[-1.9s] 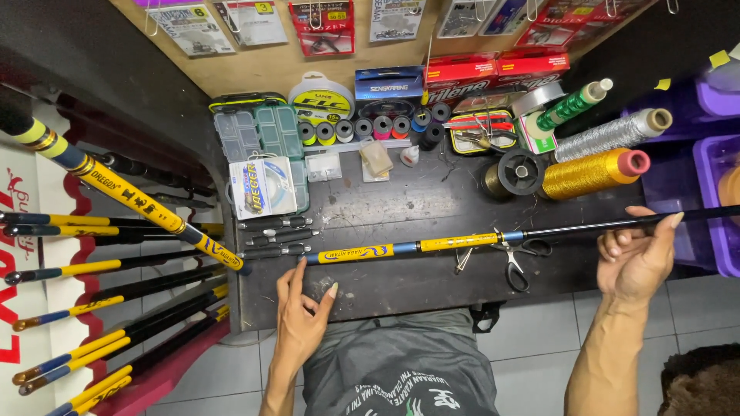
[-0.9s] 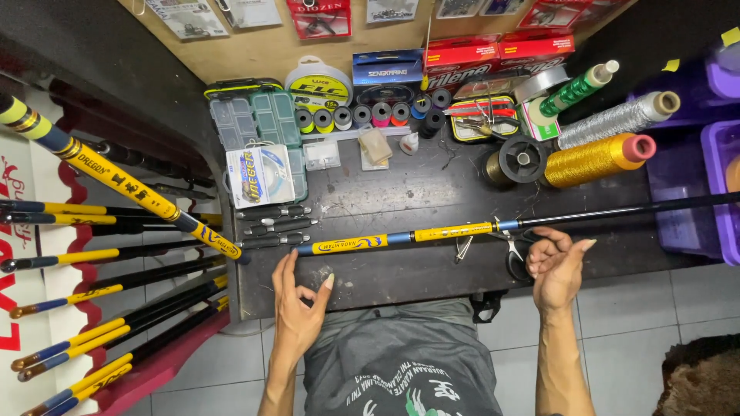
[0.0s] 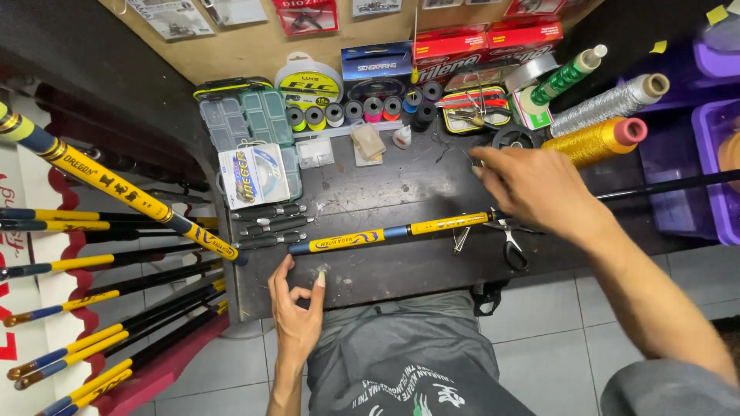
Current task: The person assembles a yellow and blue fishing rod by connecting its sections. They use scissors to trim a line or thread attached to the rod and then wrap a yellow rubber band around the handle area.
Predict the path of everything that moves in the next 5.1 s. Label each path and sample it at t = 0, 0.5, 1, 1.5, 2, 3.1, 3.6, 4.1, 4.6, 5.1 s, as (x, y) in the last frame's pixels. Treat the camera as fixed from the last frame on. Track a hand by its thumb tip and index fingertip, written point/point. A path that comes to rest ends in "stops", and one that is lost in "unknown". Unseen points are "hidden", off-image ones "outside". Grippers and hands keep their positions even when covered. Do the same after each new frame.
length of thin dark thread: hidden hidden (446, 153) (473, 156) (477, 165) (401, 187) (374, 198) (381, 206) (372, 200) (306, 246)
left hand: (319, 281)/(289, 256) (315, 284)/(288, 261) (313, 282)/(291, 260) (396, 236)/(388, 212) (475, 178)/(468, 168) (323, 205)/(331, 209) (264, 237)/(281, 243) (298, 270)/(301, 282) (271, 269)/(274, 277) (299, 233)/(301, 243)
right hand: (481, 173)/(476, 154) (454, 149)/(454, 144) (465, 154)/(468, 152) (495, 158)/(494, 165) (491, 173)/(487, 176) (483, 167)/(486, 177) (483, 163)/(483, 173) (484, 147)/(486, 160) (481, 146)/(486, 157) (439, 237)/(434, 215)

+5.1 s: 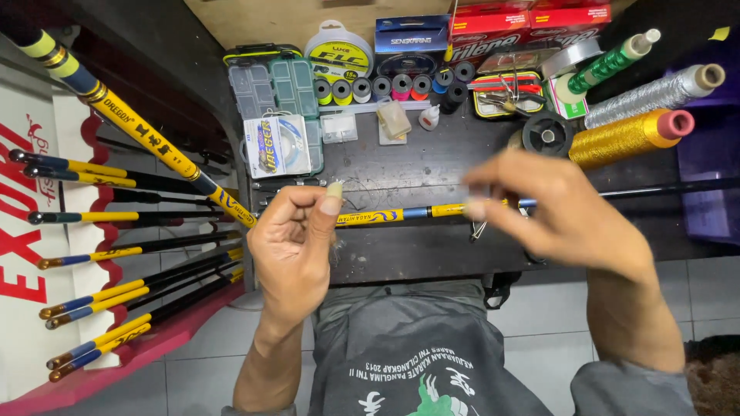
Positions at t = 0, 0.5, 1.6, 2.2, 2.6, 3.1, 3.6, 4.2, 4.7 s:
black-handled scissors: (532, 254) (535, 228) (546, 280) (412, 293) (423, 295) (525, 239) (527, 234) stops
length of thin dark thread: (339, 214) (300, 210) (287, 224) (325, 235) (323, 235) (302, 233) (329, 234) (364, 191) (350, 240)
left hand: (334, 200)/(334, 211) (284, 203)/(296, 217) (272, 221)/(282, 232) (311, 231)/(319, 239) (308, 223)/(319, 235) (287, 222)/(299, 236) (313, 222)/(324, 240) (299, 219)/(320, 244) (345, 244)/(343, 238)
right hand: (472, 217)/(467, 195) (529, 247)/(540, 218) (550, 305)/(541, 264) (434, 317)/(387, 291) (446, 329)/(401, 292) (520, 260)/(536, 227) (441, 246)/(435, 199) (434, 170)/(439, 175) (364, 237)/(355, 209)

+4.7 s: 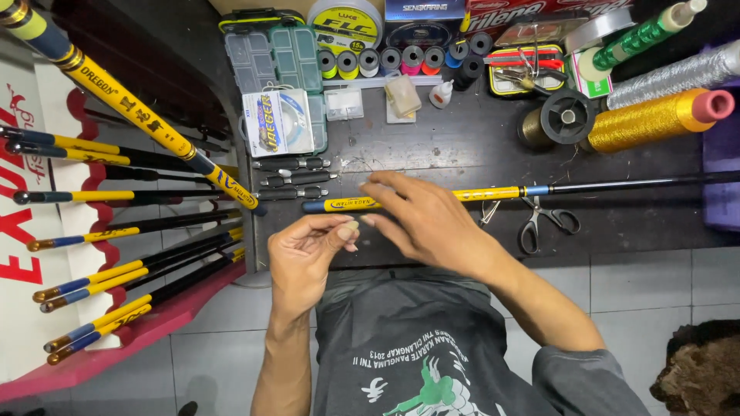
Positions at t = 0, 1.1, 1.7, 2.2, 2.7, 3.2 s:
length of thin dark thread: (357, 222) (439, 231) hidden hidden hidden hidden
left hand: (352, 227)/(350, 220) (439, 223)/(451, 244) (438, 253)/(444, 257) (397, 251)/(404, 254) (389, 252)/(393, 252) (387, 251)/(390, 250)
right hand: (373, 219)/(363, 189) (439, 243)/(439, 228) (609, 265)/(591, 293) (563, 273)/(559, 268) (543, 255)/(544, 253) (535, 250)/(529, 249)

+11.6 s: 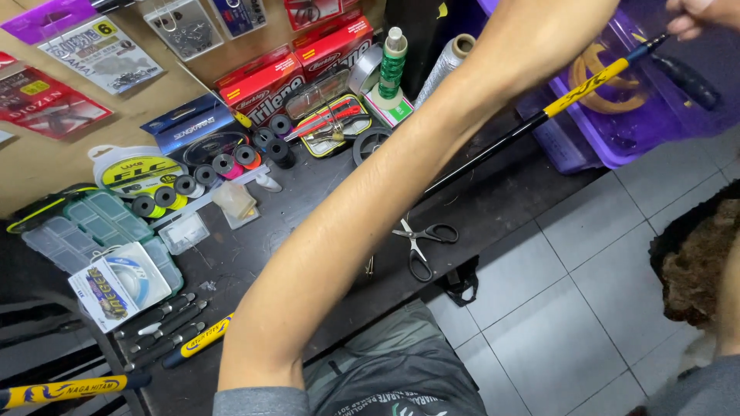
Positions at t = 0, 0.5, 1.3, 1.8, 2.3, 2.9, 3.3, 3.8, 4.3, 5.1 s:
thin yellow tape ring: hidden (430, 33) (227, 300) (236, 329) (230, 359) (204, 372) (204, 363) (199, 362) stops

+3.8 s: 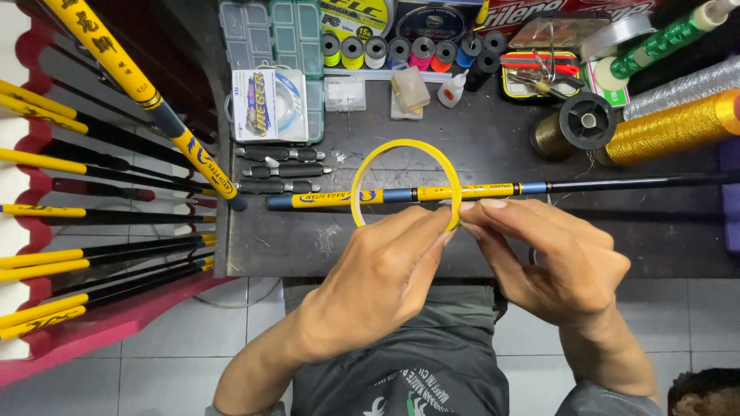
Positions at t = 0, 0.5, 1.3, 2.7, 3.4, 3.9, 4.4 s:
thin yellow tape ring: (406, 192) (406, 187) (403, 188) (457, 272) (455, 287) (469, 283) (557, 262)
left hand: (445, 239)/(459, 225) (445, 233)/(463, 206) (443, 230)/(462, 204) (446, 271)/(468, 282) (452, 270)/(463, 272) (445, 248)/(461, 262) (509, 235)/(494, 196)
right hand: (470, 220)/(490, 209) (466, 218)/(490, 205) (464, 215)/(481, 205) (481, 282)/(464, 252) (480, 268)/(473, 266) (531, 262)/(521, 236) (606, 298)/(569, 303)

